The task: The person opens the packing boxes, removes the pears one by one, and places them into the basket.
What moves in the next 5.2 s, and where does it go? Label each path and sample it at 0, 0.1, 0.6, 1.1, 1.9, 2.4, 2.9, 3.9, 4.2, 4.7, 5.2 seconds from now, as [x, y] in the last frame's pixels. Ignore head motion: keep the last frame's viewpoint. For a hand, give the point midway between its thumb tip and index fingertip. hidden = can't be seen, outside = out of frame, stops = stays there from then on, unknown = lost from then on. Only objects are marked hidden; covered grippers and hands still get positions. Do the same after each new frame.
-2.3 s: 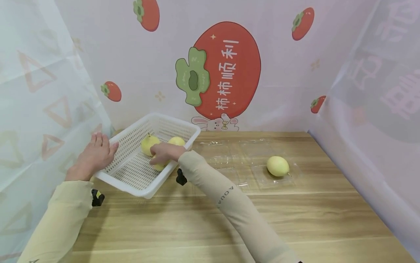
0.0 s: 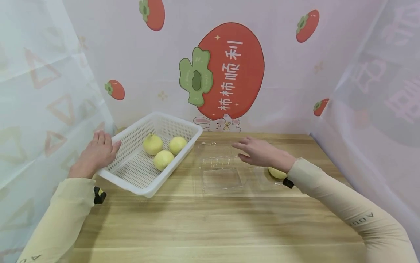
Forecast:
yellow pear: [278, 172] [278, 172] [278, 172] [277, 169] [276, 170] [275, 162] [267, 148] [212, 136] [193, 131] [166, 139] [148, 152]
right hand: [232, 152] [239, 152] [260, 158] [268, 165] [265, 171] [266, 163] [257, 151] [201, 140] [181, 136] [155, 143] [135, 156]

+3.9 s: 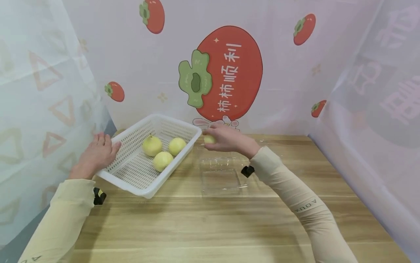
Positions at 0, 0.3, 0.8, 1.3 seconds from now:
yellow pear: [211, 139] [191, 135] [165, 141] [147, 154]
right hand: [200, 142] [180, 137] [154, 144] [135, 157]

